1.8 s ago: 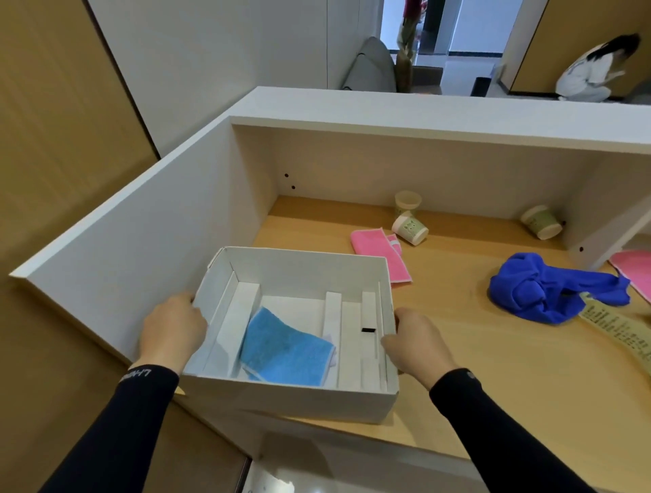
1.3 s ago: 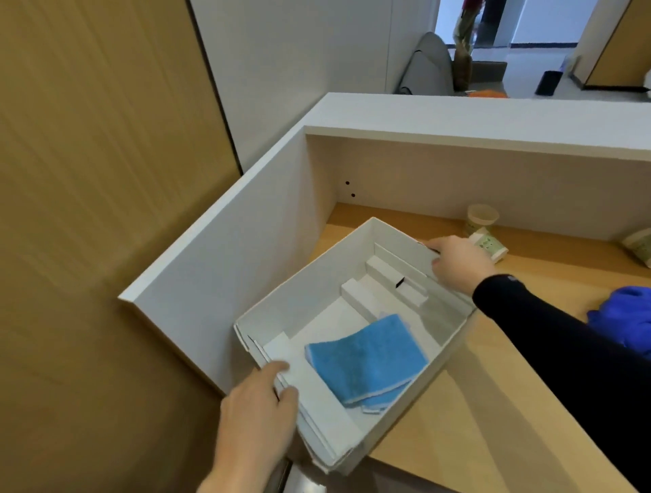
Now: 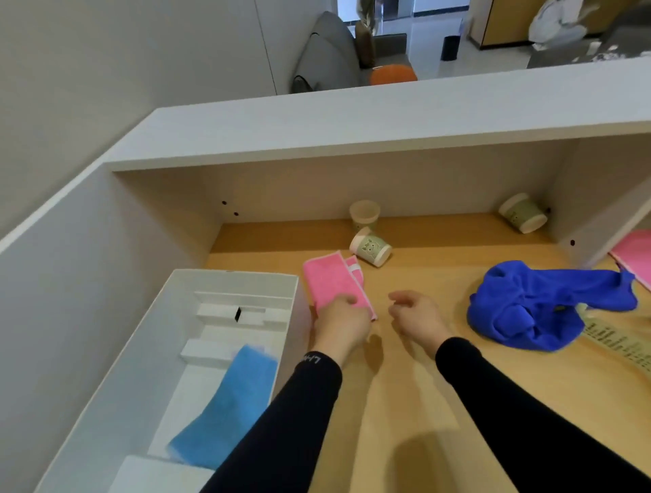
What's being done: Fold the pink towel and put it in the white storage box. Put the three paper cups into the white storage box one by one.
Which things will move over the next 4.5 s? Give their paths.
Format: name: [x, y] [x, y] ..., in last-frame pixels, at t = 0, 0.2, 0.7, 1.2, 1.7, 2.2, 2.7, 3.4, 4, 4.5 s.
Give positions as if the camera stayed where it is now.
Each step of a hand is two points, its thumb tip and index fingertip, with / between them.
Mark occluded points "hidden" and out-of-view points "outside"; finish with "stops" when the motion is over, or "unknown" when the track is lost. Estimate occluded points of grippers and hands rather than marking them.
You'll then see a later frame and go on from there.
folded pink towel: [336, 283] [335, 285] [348, 277] [213, 333] [227, 363] stops
green and white paper cup: [371, 247] [371, 247] [371, 247] [371, 247] [371, 247] [371, 247] [371, 246] [327, 209] [216, 432] [216, 432]
left hand: [364, 311]/[363, 297] [345, 325]/[338, 315] [322, 263]/[341, 254] [127, 378]/[136, 369] [212, 304]/[224, 286] [368, 247]/[370, 244] [366, 237]/[342, 236] [321, 200]/[320, 210] [181, 286]/[171, 274] [351, 216]/[356, 215]
right hand: [391, 310]/[386, 299] [360, 313]/[359, 300] [360, 268]/[349, 276] [222, 333]/[219, 317] [300, 287]/[301, 272] [442, 272]/[438, 259] [405, 249]/[399, 241] [351, 205]/[344, 203] [261, 259]/[257, 267] [397, 215]/[395, 216]

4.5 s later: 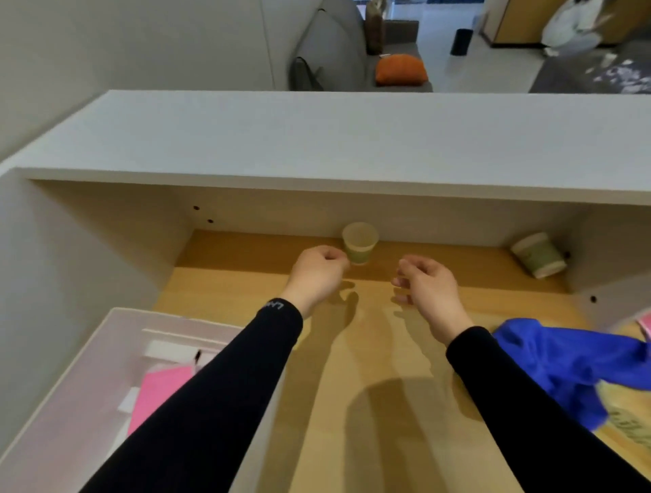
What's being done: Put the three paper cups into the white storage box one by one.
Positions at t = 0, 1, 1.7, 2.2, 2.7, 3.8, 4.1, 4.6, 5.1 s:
green and white paper cup: [359, 243] [362, 240] [198, 310] outside stops
green and white paper cup: [538, 255] [538, 255] [538, 255] [538, 255] [538, 255] [547, 260] [550, 261] [402, 289] outside
left hand: [346, 258]/[351, 254] [377, 256]/[365, 234] [204, 373]/[163, 315] outside [534, 351]/[492, 296] [563, 258]/[571, 261] [585, 286]/[568, 261] [458, 343]/[423, 299] outside
right hand: [402, 260]/[398, 257] [391, 250]/[379, 227] [222, 331]/[200, 316] [146, 489]/[135, 449] [576, 358]/[574, 328] [562, 261]/[547, 262] [591, 259]/[572, 260] [462, 298]/[443, 264] outside/[44, 492]

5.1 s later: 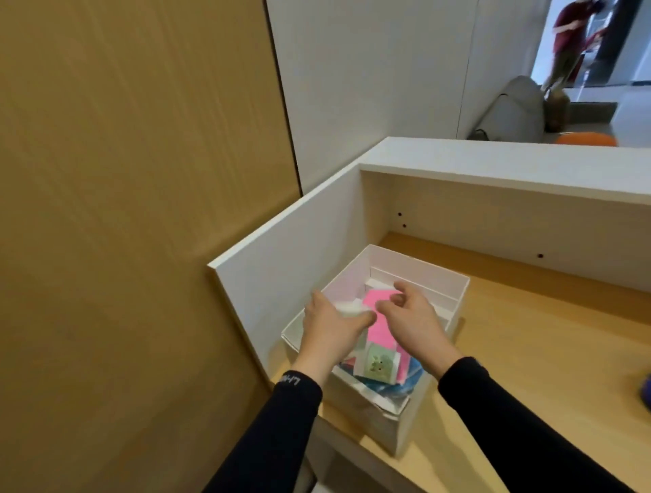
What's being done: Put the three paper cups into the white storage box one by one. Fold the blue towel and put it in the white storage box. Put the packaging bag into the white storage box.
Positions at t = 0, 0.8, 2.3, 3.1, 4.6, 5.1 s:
dark blue towel: [646, 391] outside [386, 257] [367, 342] stops
yellow-green packaging bag: outside outside outside outside outside [398, 294]
left hand: [375, 311]/[330, 288] outside [404, 246]/[409, 228] outside outside [389, 282]/[369, 252]
right hand: [379, 297]/[387, 276] outside [408, 235]/[407, 221] outside outside [420, 294]/[417, 289]

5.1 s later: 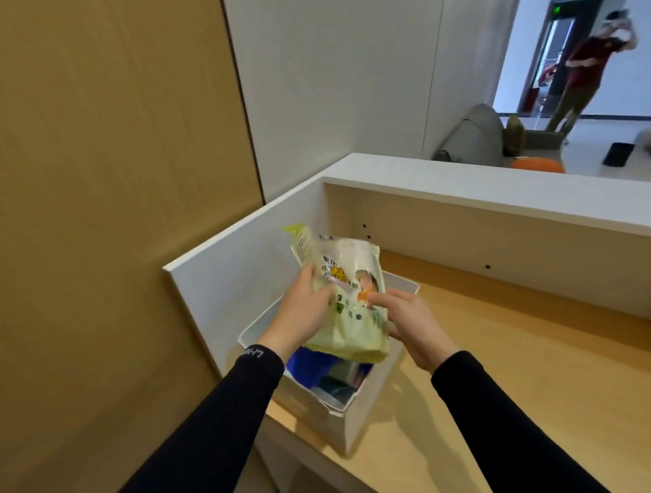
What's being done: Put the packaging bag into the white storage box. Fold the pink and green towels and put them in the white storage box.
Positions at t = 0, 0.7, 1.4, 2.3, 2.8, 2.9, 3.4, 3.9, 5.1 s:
white storage box: [331, 366] [331, 366] [331, 366] [331, 366] [337, 335] [341, 334] [460, 324] outside outside
dark blue towel: [310, 366] [310, 366] [310, 366] [310, 366] [306, 343] [305, 341] [410, 309] outside outside
yellow-green packaging bag: [348, 298] [375, 320] [375, 320] [375, 320] [363, 323] [364, 320] [482, 330] outside outside
left hand: [335, 285]/[321, 258] [644, 347]/[635, 325] outside [312, 307]/[278, 290] [280, 373]/[283, 361] [278, 370]/[282, 357] [376, 314]/[389, 311] [617, 383]/[648, 385] outside
right hand: [364, 297]/[365, 293] outside outside [425, 281]/[419, 269] [411, 298]/[404, 281] [414, 296]/[402, 284] [574, 340]/[552, 315] outside outside

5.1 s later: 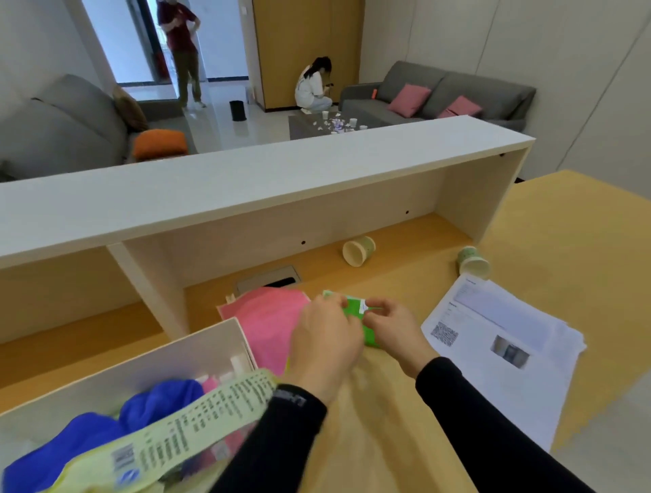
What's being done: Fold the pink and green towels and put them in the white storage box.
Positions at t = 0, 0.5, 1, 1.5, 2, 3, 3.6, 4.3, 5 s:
pink towel with white edge: [264, 323] [264, 323] [279, 315] [177, 280] [103, 409] [35, 458] stops
green towel: [356, 315] [356, 315] [356, 315] [356, 315] [356, 315] [349, 325] [351, 314] [145, 365] [141, 405]
left hand: [346, 308]/[346, 292] [304, 344]/[280, 339] [311, 326]/[288, 320] [177, 280]/[133, 254] outside [347, 324]/[311, 313] [339, 309]/[343, 305] [42, 432]/[58, 420] [308, 275]/[308, 272]
right hand: [365, 318]/[362, 303] [334, 320]/[325, 307] [326, 304]/[313, 299] [218, 255]/[198, 246] [128, 427]/[93, 399] [399, 311]/[395, 294] [397, 301]/[392, 284] [225, 335]/[194, 302] [334, 274]/[329, 255]

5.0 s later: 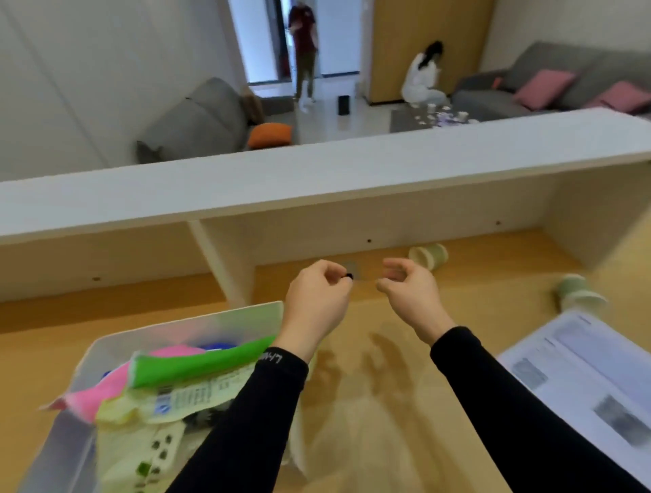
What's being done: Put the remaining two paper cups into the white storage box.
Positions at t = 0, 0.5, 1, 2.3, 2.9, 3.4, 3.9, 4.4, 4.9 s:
green and white paper cup: [428, 256] [428, 256] [428, 256] [219, 360] [255, 325] [255, 325] hidden hidden hidden
green and white paper cup: [578, 295] [578, 295] [578, 295] [578, 295] [578, 295] [580, 294] [581, 292] [557, 279] [298, 292]
left hand: [348, 276]/[349, 273] [443, 272]/[440, 262] [460, 271]/[443, 259] [202, 383]/[209, 363] [336, 317]/[324, 294] [580, 295]/[569, 285] [615, 322]/[609, 302] [587, 281]/[562, 253] [334, 297]/[277, 273]
right hand: [379, 280]/[380, 260] [487, 269]/[486, 254] [471, 262]/[468, 249] [230, 392]/[230, 364] [354, 311]/[346, 291] [591, 281]/[582, 267] [624, 299]/[611, 280] [594, 270]/[582, 250] [322, 276]/[316, 242]

